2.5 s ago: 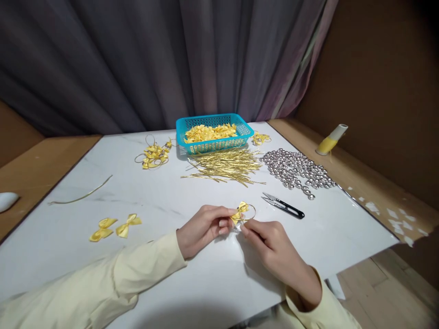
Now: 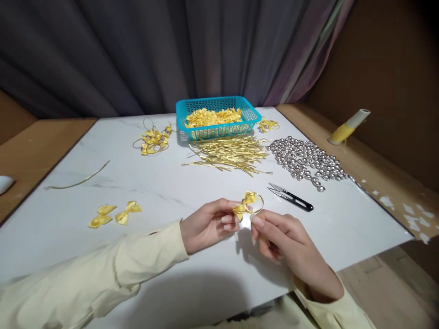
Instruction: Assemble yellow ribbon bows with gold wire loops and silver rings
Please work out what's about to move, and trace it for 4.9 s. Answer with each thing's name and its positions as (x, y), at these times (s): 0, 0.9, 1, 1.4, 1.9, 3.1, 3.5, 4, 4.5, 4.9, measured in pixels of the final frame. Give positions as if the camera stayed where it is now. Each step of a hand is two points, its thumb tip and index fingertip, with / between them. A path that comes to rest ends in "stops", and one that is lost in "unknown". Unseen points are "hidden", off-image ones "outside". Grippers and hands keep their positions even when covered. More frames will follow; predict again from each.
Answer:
yellow ribbon bow with gold loop and silver bead: (246, 205) (246, 204) (245, 205) (247, 206) (247, 203) (239, 206) (243, 213) (242, 216) (243, 221) (246, 220)
sewing needle with thin thread: hidden hidden hidden hidden hidden hidden (249, 176) (265, 146) (274, 142) (266, 146)
left hand: (239, 206)/(243, 211) (241, 205)/(240, 214) (242, 205)/(239, 215) (243, 208)/(237, 219) (243, 206)/(238, 228) (237, 209)/(240, 219) (241, 213)/(241, 223) (243, 219)/(238, 230) (244, 222)/(236, 233) (245, 223)/(242, 229)
right hand: (255, 219)/(257, 243) (249, 221)/(252, 244) (248, 221)/(252, 244) (247, 219)/(251, 240) (247, 220)/(250, 241) (244, 202)/(255, 212) (248, 176)/(263, 189) (266, 144)/(281, 154) (274, 142)/(292, 151) (272, 139)/(269, 152)

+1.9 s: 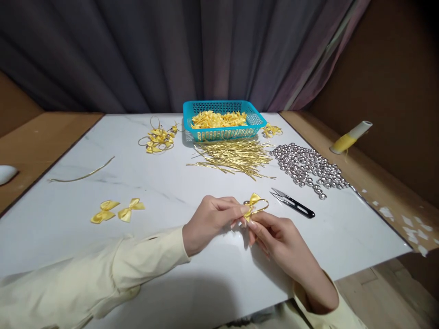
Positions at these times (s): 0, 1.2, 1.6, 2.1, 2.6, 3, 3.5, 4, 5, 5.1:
yellow ribbon bow with gold loop and silver bead: (252, 206) (244, 208) (246, 215) (246, 219) (247, 223) (250, 223) (245, 222) (238, 214) (231, 211) (230, 210)
sewing needle with thin thread: hidden hidden (255, 178) (271, 150) (280, 147) (272, 151) (256, 185) hidden hidden hidden
left hand: (248, 208)/(242, 230) (241, 210)/(244, 221) (245, 215)/(244, 225) (247, 221)/(241, 232) (248, 225)/(239, 235) (249, 225)/(245, 231) (244, 222)/(243, 228) (239, 216)/(237, 225) (239, 218)/(231, 215) (239, 217)/(228, 220)
right hand: (251, 223)/(253, 243) (248, 205)/(258, 215) (255, 179)/(268, 192) (273, 148)/(287, 159) (280, 147)/(297, 157) (279, 144)/(275, 157) (258, 182)/(259, 196) (248, 190)/(246, 187) (240, 216)/(239, 225) (239, 216)/(238, 226)

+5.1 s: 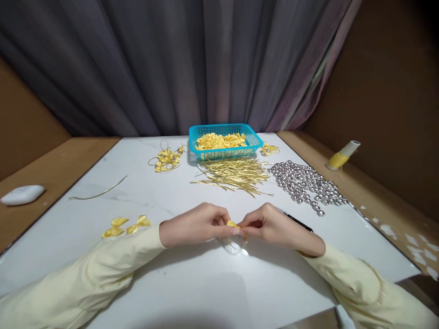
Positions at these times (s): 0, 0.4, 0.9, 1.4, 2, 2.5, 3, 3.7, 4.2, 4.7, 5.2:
yellow ribbon bow with gold loop and silver bead: (233, 226) (233, 219) (232, 218) (231, 216) (231, 211) (235, 202) (234, 200) (239, 199) (240, 199) (236, 194) (233, 198)
sewing needle with thin thread: hidden (252, 195) hidden hidden (260, 184) hidden hidden hidden hidden hidden hidden
left hand: (240, 232)/(231, 236) (236, 222)/(232, 236) (235, 220)/(234, 234) (234, 217)/(231, 233) (236, 213)/(234, 228) (236, 206)/(236, 221) (237, 203)/(239, 215) (239, 205)/(246, 218) (241, 204)/(242, 217) (235, 201)/(236, 206) (231, 203)/(233, 207)
right hand: (240, 232)/(240, 242) (253, 200)/(251, 200) (269, 188)/(266, 173) (273, 186)/(267, 170) (269, 182)/(264, 183) (237, 222)/(235, 227) (235, 212)/(229, 219) (236, 213)/(231, 220) (237, 213)/(231, 220) (247, 204)/(247, 187) (244, 204)/(244, 204)

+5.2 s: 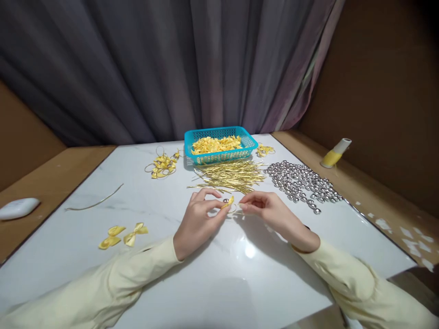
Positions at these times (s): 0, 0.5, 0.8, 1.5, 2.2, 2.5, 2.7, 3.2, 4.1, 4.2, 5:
yellow ribbon bow with gold loop and silver bead: (229, 202) (230, 209) (229, 213) (234, 211) (234, 209) (231, 212) (231, 217) (236, 221) (231, 216) (232, 217) (231, 207)
left hand: (227, 207)/(230, 211) (229, 213)/(231, 218) (230, 216)/(233, 222) (235, 217)/(239, 219) (233, 214)/(235, 221) (232, 217)/(233, 225) (232, 221)/(232, 230) (237, 226)/(236, 234) (230, 223)/(232, 231) (230, 222)/(231, 231) (234, 210)/(234, 219)
right hand: (240, 207)/(240, 207) (235, 211)/(238, 212) (235, 210)/(238, 217) (239, 204)/(242, 214) (238, 213)/(240, 215) (241, 222)/(238, 227) (240, 221)/(234, 225) (242, 211)/(238, 215) (235, 221)/(233, 224) (236, 216)/(235, 219) (243, 221)/(245, 224)

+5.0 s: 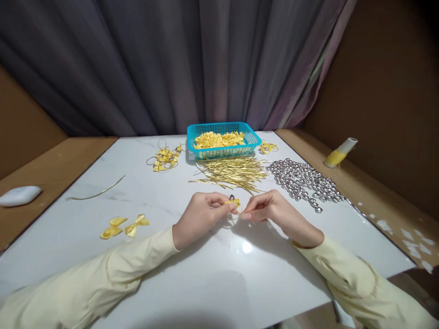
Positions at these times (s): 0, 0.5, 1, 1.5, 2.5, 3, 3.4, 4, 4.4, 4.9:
yellow ribbon bow with gold loop and silver bead: (233, 202) (233, 200) (233, 200) (234, 199) (236, 199) (235, 197) (234, 196) (232, 197) (231, 193) (235, 197)
left hand: (235, 205)/(236, 214) (233, 202)/(235, 212) (235, 203)/(236, 212) (234, 206)/(239, 209) (234, 199)/(241, 207) (237, 201)/(238, 204) (237, 200)/(238, 204) (235, 201)/(237, 207) (233, 197)/(233, 201) (237, 202)/(238, 207)
right hand: (244, 217)/(246, 220) (239, 211)/(237, 200) (245, 212)/(239, 209) (242, 216)/(238, 220) (239, 212)/(240, 223) (236, 213)/(234, 221) (236, 215)/(233, 221) (233, 224)/(235, 230) (234, 216)/(231, 210) (235, 215)/(236, 227)

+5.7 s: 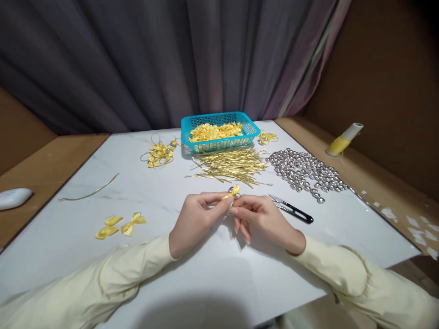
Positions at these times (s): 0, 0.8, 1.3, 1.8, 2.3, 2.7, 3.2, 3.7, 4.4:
yellow ribbon bow with gold loop and silver bead: (233, 192) (232, 193) (231, 192) (228, 188) (227, 188) (222, 186) (222, 197) (225, 207) (226, 202)
sewing needle with thin thread: hidden hidden hidden hidden (232, 209) (236, 210) (257, 186) hidden hidden
left hand: (235, 201)/(237, 198) (232, 200)/(238, 198) (230, 200)/(238, 197) (228, 196)/(233, 194) (217, 200)/(229, 194) (219, 197)/(226, 192) (221, 195)/(228, 205) (227, 204)/(228, 216) (228, 202)/(234, 211)
right hand: (231, 210)/(235, 223) (232, 210)/(234, 223) (231, 208)/(234, 219) (236, 204)/(233, 200) (241, 208)/(237, 209) (241, 206)/(240, 213) (263, 188)/(257, 192) (268, 172)/(262, 164) (268, 178)/(262, 156)

